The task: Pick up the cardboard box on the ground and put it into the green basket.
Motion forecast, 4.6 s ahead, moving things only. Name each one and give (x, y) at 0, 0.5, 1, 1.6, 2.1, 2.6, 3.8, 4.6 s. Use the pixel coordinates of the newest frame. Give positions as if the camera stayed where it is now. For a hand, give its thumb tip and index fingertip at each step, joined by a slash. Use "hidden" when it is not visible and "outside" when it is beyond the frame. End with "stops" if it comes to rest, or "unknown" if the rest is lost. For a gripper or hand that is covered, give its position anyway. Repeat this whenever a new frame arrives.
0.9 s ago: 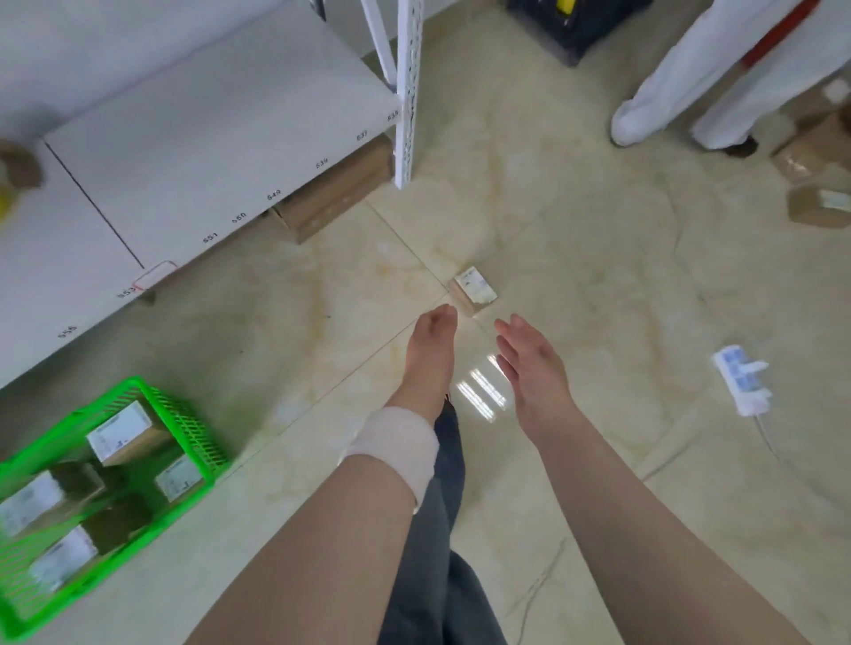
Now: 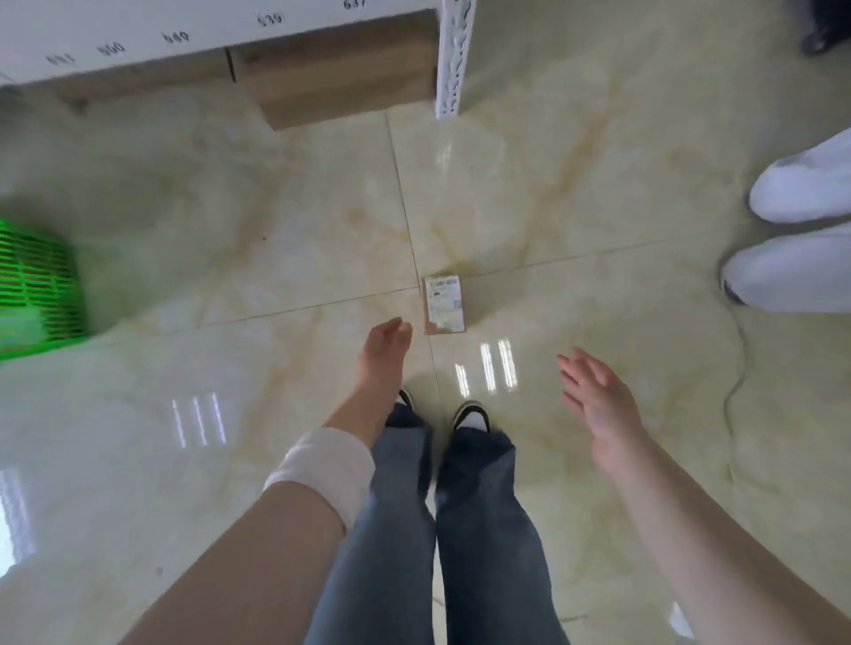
small flat cardboard box with white label: (444, 305) (446, 304) (438, 293) (142, 445) outside outside outside (12, 333)
left hand: (408, 326)/(401, 320) (433, 302)/(416, 296) (420, 284)/(414, 279) (4, 475)/(62, 420) outside outside outside outside
right hand: (562, 353)/(562, 343) (451, 297)/(446, 297) (442, 279)/(439, 279) (101, 428)/(124, 408) outside outside outside outside/(31, 307)

